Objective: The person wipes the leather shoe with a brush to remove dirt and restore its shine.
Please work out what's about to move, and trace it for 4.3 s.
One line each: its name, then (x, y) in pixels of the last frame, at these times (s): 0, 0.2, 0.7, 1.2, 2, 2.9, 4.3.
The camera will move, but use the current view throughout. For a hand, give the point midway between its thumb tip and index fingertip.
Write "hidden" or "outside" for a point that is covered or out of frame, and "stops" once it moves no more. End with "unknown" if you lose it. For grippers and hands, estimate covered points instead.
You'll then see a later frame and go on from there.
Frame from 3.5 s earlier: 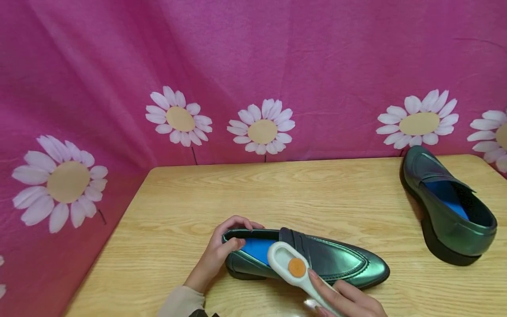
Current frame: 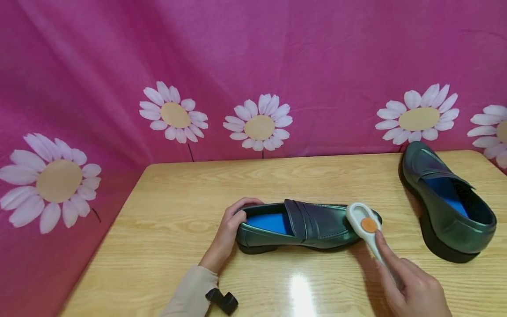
white shoe brush with orange button: (371, 232) (342, 242) (352, 238) (349, 238) (339, 244) (376, 233) (339, 242)
right hand: (371, 242) (349, 251) (356, 246) (353, 243) (342, 257) (377, 243) (339, 247)

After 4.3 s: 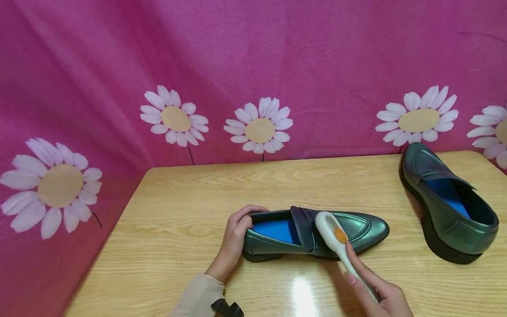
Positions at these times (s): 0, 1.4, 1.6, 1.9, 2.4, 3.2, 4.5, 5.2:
green leather loafer: (312, 234) (318, 240) (319, 240) (319, 241) (320, 241) (315, 238) stops
white shoe brush with orange button: (341, 244) (341, 245) (355, 240) (346, 245) (313, 271) (351, 244) (353, 242) (373, 237)
right hand: (342, 249) (345, 255) (356, 247) (346, 254) (319, 278) (358, 251) (359, 251) (372, 246)

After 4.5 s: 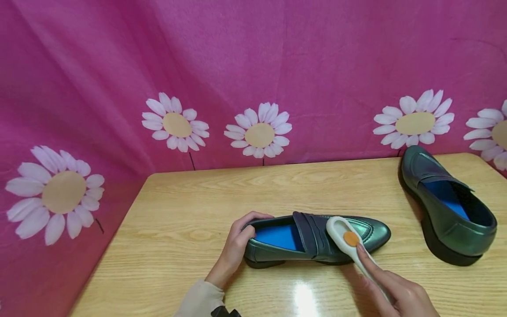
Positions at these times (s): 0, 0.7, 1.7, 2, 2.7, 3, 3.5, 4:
green leather loafer: (314, 240) (314, 240) (314, 239) (315, 239) (314, 237) (317, 238) (320, 225) (320, 229)
white shoe brush with orange button: (353, 244) (373, 238) (363, 241) (355, 244) (366, 241) (365, 240) (380, 233) (365, 238)
left hand: (267, 220) (266, 220) (265, 217) (254, 211) (255, 223) (254, 224) (260, 222) (258, 231)
right hand: (360, 253) (373, 248) (365, 251) (357, 254) (369, 252) (369, 250) (379, 245) (369, 249)

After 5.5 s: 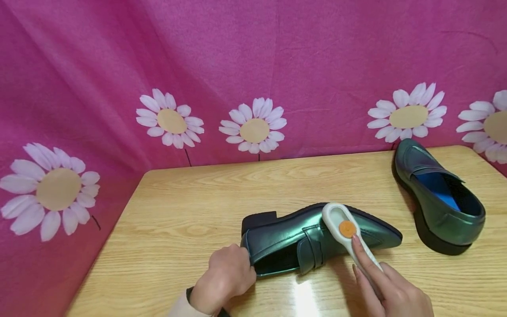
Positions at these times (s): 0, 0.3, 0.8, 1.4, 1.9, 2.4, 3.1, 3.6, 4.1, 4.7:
white shoe brush with orange button: (351, 235) (399, 221) (359, 231) (383, 226) (377, 226) (350, 236) (364, 228) (333, 249) (330, 250) (353, 233)
left hand: (250, 266) (252, 273) (253, 278) (254, 280) (255, 279) (254, 279) (254, 280) (254, 286) (254, 284) (249, 265)
right hand: (354, 248) (391, 232) (361, 245) (383, 233) (375, 235) (355, 247) (362, 241) (339, 261) (335, 262) (351, 246)

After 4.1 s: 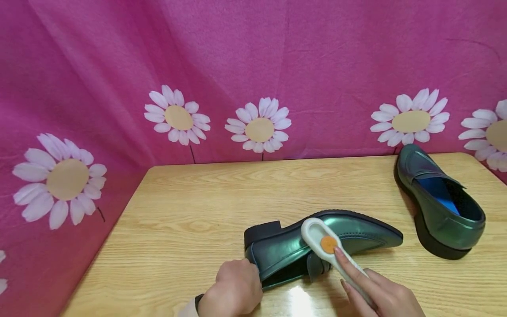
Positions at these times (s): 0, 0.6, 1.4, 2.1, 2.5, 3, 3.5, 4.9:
white shoe brush with orange button: (332, 249) (355, 234) (329, 245) (318, 249) (326, 233) (310, 251) stops
left hand: (255, 281) (251, 262) (251, 266) stops
right hand: (337, 261) (353, 246) (334, 262) (325, 264) (327, 244) (318, 267) (314, 262) (318, 265)

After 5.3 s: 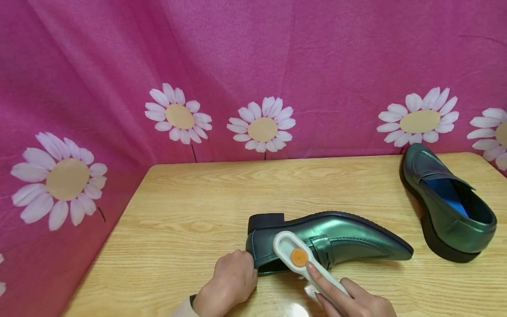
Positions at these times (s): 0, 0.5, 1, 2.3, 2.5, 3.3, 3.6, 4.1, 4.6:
white shoe brush with orange button: (303, 262) (312, 252) (313, 253) (302, 263) (301, 263) (307, 246) (297, 239) (286, 262) (266, 266)
right hand: (310, 277) (321, 267) (322, 266) (311, 276) (311, 275) (316, 260) (304, 251) (294, 272) (277, 276)

